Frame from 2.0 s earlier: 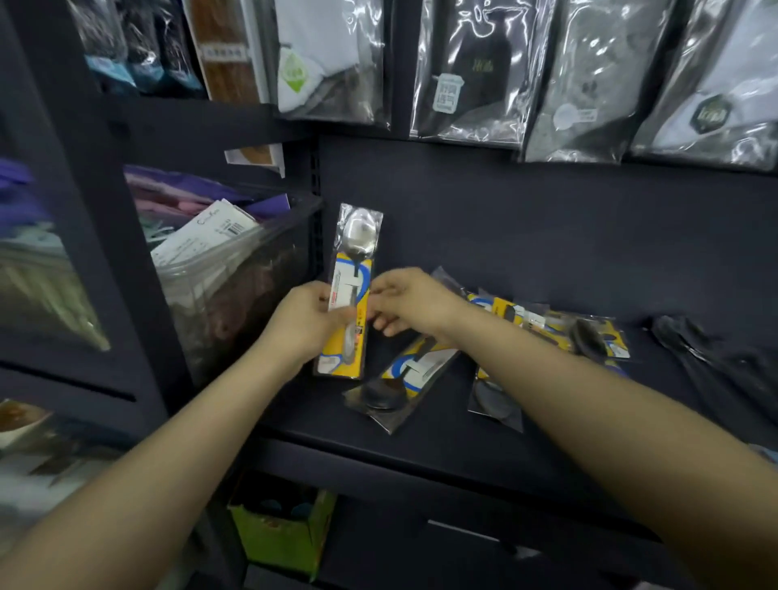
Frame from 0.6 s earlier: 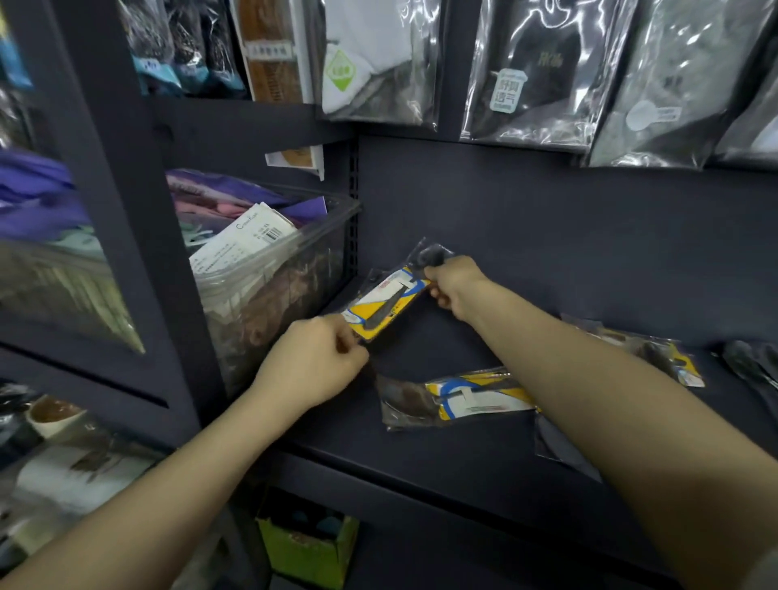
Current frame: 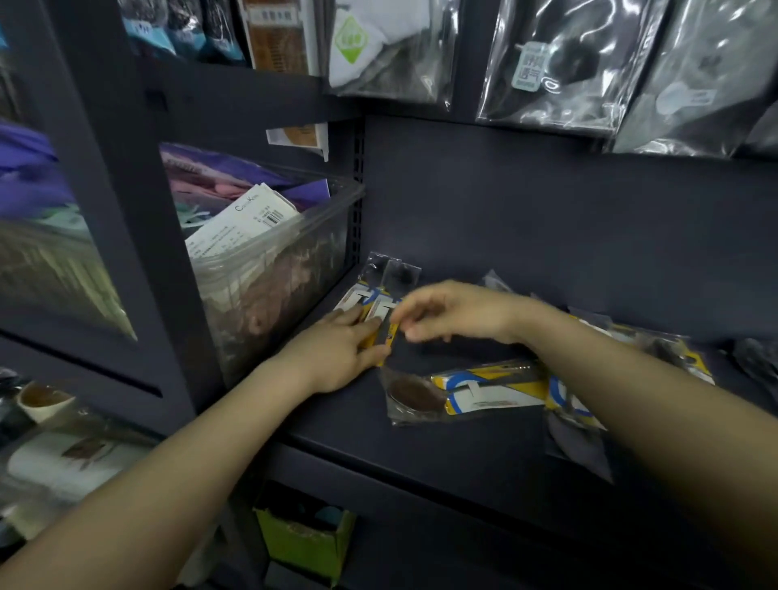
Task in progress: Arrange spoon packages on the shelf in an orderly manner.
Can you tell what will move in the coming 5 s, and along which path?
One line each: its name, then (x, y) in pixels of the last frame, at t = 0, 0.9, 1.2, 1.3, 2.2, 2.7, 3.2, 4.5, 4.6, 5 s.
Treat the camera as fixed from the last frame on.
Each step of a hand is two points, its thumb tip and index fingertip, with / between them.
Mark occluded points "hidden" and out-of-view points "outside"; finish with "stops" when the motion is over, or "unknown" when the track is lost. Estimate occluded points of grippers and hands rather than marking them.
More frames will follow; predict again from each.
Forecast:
spoon in yellow card package: hidden (402, 277) (330, 327) (327, 335) (335, 336) (305, 347) (324, 348) stops
spoon in yellow card package: (468, 392) (468, 392) (468, 392) (468, 392) (383, 369) (341, 350) (344, 373) (374, 362) (379, 374) (381, 366)
spoon in yellow card package: hidden hidden (539, 318) (539, 318) (539, 318) (539, 318) (539, 318) (543, 328) (543, 329) (554, 285)
left hand: (385, 349)/(380, 311) (384, 297)/(371, 267) (330, 371)/(341, 318) (332, 378)/(342, 326) (347, 350)/(347, 304) (372, 411)/(349, 333) (371, 408)/(357, 341) (377, 379)/(372, 338) (401, 350)/(398, 325) (511, 284)/(497, 266)
right hand: (403, 338)/(389, 327) (419, 187)/(428, 190) (364, 301)/(366, 287) (362, 301)/(367, 304) (390, 257)/(403, 264) (384, 302)/(391, 305) (377, 304)/(381, 298) (436, 275)/(438, 267) (487, 293)/(498, 278) (519, 249)/(532, 248)

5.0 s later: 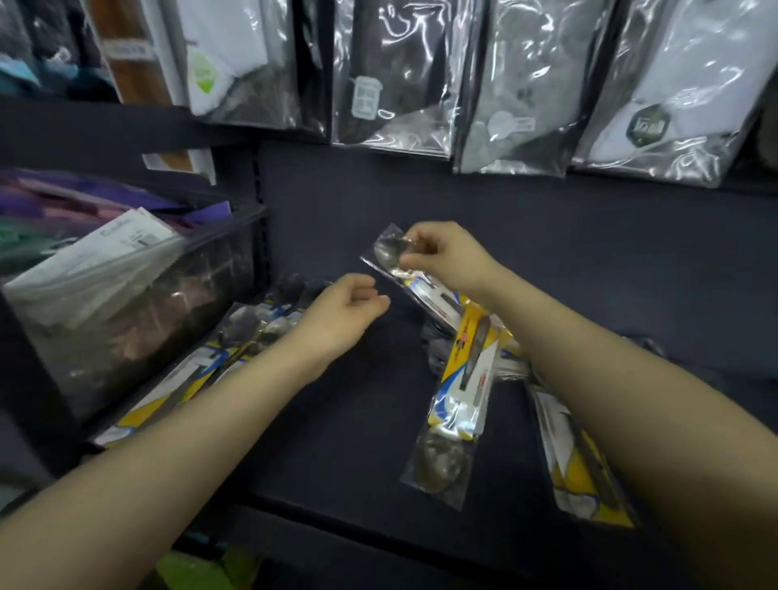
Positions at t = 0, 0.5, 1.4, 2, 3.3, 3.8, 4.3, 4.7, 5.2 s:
spoon in yellow card package: (432, 296) (388, 268) (367, 337) hidden (332, 315) stops
spoon in yellow card package: (459, 395) (459, 395) (437, 361) (309, 377) (254, 427) (282, 410) (282, 410) (275, 414) (269, 418)
spoon in yellow card package: hidden hidden hidden hidden (484, 351) (486, 350) (448, 336) (361, 341) (354, 330)
left hand: (387, 297)/(381, 280) (369, 253)/(370, 249) (363, 399)/(375, 350) (269, 380)/(290, 334) (373, 418)/(366, 361) (434, 377)/(424, 348) (464, 355)/(468, 354) (345, 365)/(333, 337) (341, 407)/(347, 373)
right hand: (402, 263)/(408, 262) (444, 314)/(430, 287) (410, 350)/(413, 335) (345, 329)/(340, 317) (455, 333)/(451, 329) (463, 364)/(468, 327) (451, 268)/(447, 274) (377, 324)/(379, 323) (393, 307)/(384, 300)

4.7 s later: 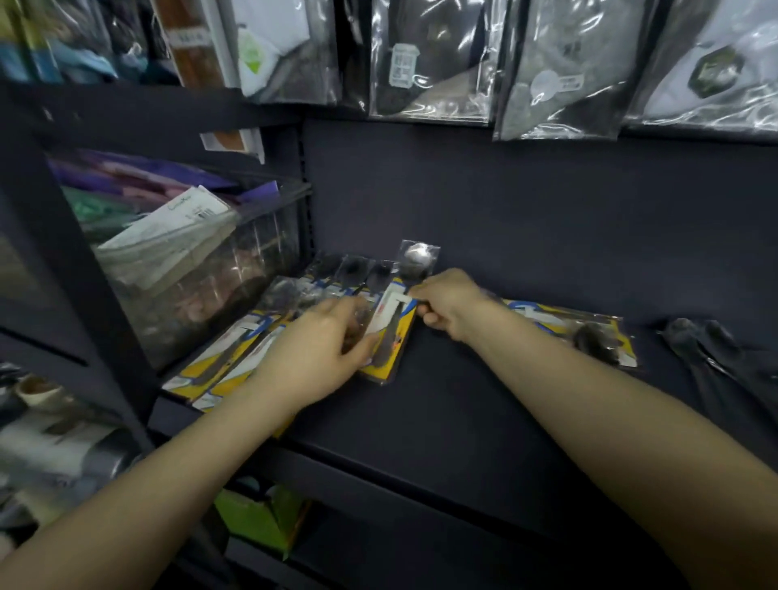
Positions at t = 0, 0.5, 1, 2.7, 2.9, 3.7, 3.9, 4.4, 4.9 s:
spoon in yellow card package: (547, 321) (547, 321) (527, 329) hidden (347, 376) (314, 424) stops
spoon in yellow card package: hidden hidden hidden hidden (215, 433) (434, 312) (430, 316) (430, 308) (430, 300)
spoon in yellow card package: hidden hidden hidden hidden hidden (324, 342) (334, 338) (397, 351) (386, 393)
spoon in yellow card package: hidden hidden hidden hidden hidden hidden hidden (353, 334) (314, 365)
left hand: (380, 332)/(369, 307) (375, 369)/(383, 342) (469, 364)/(459, 352) unknown
right hand: (413, 298)/(415, 296) (429, 282)/(420, 275) (500, 347)/(500, 319) unknown

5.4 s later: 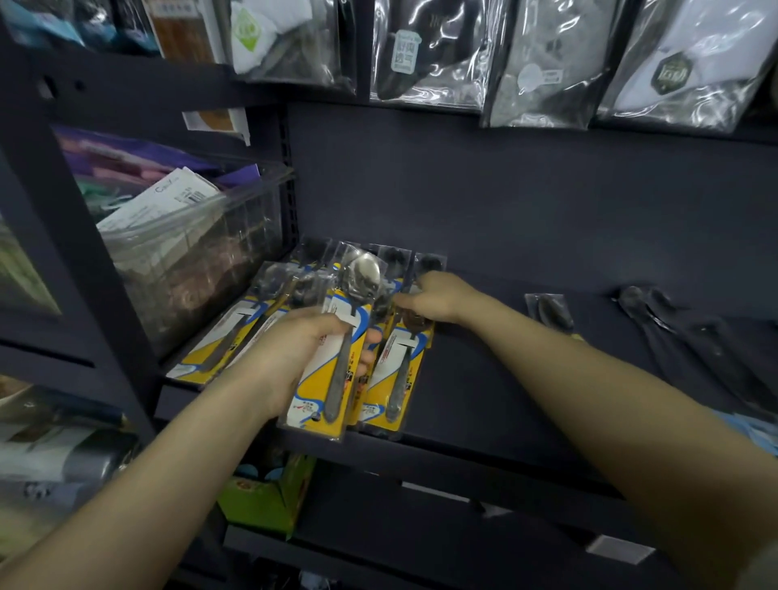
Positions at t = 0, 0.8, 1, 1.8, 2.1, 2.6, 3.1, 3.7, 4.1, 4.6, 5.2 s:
spoon in yellow card package: (337, 347) (478, 303) (461, 299) (456, 284) stops
spoon in yellow card package: hidden (389, 310) (396, 306) (458, 361) (444, 370) (455, 386) (455, 386) (455, 386) (455, 386) (455, 386) (449, 369)
spoon in yellow card package: (562, 326) (562, 326) (562, 326) (562, 326) (562, 326) (579, 368) (560, 312) (492, 299) (487, 318) (493, 288) (493, 288)
spoon in yellow card package: hidden hidden hidden hidden hidden hidden (517, 286) (440, 304) (473, 320) (486, 360) (499, 377)
left hand: (351, 328)/(370, 331) (390, 285)/(411, 301) (392, 281)/(411, 291) (432, 390)/(445, 335) (430, 424)/(452, 361) (445, 386)/(449, 343) (542, 312)/(559, 335) (433, 292)/(450, 293) (465, 309)/(487, 312) (502, 403)/(480, 346) (459, 416)/(447, 340)
right hand: (390, 295)/(415, 316) (488, 275)/(500, 280) (469, 278)/(486, 275) (462, 309)/(471, 310) (449, 316)/(472, 322) (549, 358)/(584, 360) (532, 288)/(523, 292) (490, 289)/(505, 290) (494, 256)/(506, 291) (501, 320)/(503, 321) (461, 345)/(477, 315)

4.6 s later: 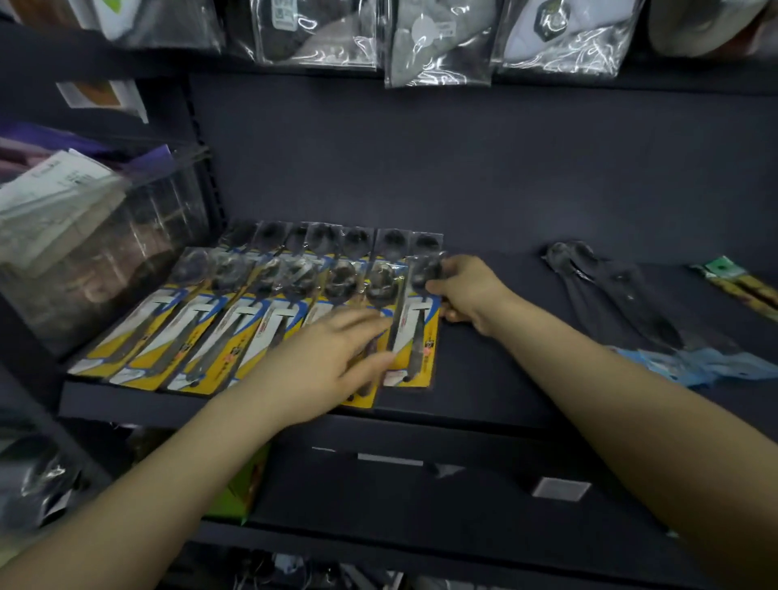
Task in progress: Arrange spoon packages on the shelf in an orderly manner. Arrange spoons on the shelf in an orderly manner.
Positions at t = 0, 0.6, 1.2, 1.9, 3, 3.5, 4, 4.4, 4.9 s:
spoon in yellow card package: (275, 331) (275, 331) (266, 345) (270, 322) stops
long spoon in clear sleeve with blue tag: (602, 310) (602, 310) (602, 310) (602, 310) (578, 312) (646, 317) (632, 303) (564, 285) (552, 277)
long spoon in clear sleeve with blue tag: hidden hidden hidden hidden (594, 318) (665, 317) (657, 316) (651, 315) (644, 314)
long spoon in clear sleeve with blue tag: hidden hidden hidden hidden hidden (703, 312) (711, 315) (718, 318) (730, 323)
left hand: (405, 360)/(399, 311) (363, 378)/(364, 308) (215, 420)/(280, 319) (226, 379)/(253, 346) (585, 299)/(615, 298) (640, 314)/(633, 299) (588, 207)/(607, 216) (524, 200)/(545, 235) (533, 230)/(536, 230)
right hand: (429, 286)/(429, 286) (381, 312)/(400, 282) (273, 298)/(279, 281) (312, 249)/(311, 244) (589, 303)/(597, 302) (655, 276)/(677, 290) (610, 253)/(593, 296) (548, 285)/(561, 285) (556, 311)/(548, 270)

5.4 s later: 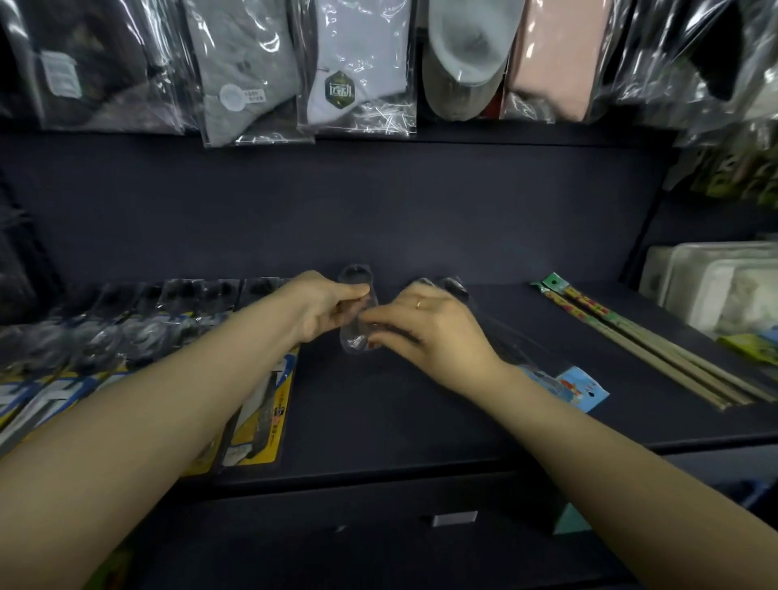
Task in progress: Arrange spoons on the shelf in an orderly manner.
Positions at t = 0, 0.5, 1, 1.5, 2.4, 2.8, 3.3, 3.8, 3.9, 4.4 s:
long spoon in clear sleeve with blue tag: (498, 335) (498, 335) (498, 335) (480, 342) (507, 313) (432, 311) (356, 361) (344, 396) (348, 394) (336, 390)
left hand: (369, 290)/(369, 294) (353, 340)/(364, 319) (350, 362)/(361, 342) (372, 321)/(370, 304) (494, 276)/(506, 290) (415, 286)/(424, 288) (367, 349)/(366, 325) (349, 395)/(368, 358) (351, 396)/(367, 355) (352, 450)/(377, 389)
right hand: (369, 330)/(361, 312) (369, 365)/(371, 353) (355, 340)/(356, 310) (444, 301)/(438, 288) (499, 298)/(504, 302) (431, 354)/(417, 326) (349, 376)/(342, 387) (326, 462)/(326, 418) (343, 372)/(341, 356) (337, 323)/(339, 342)

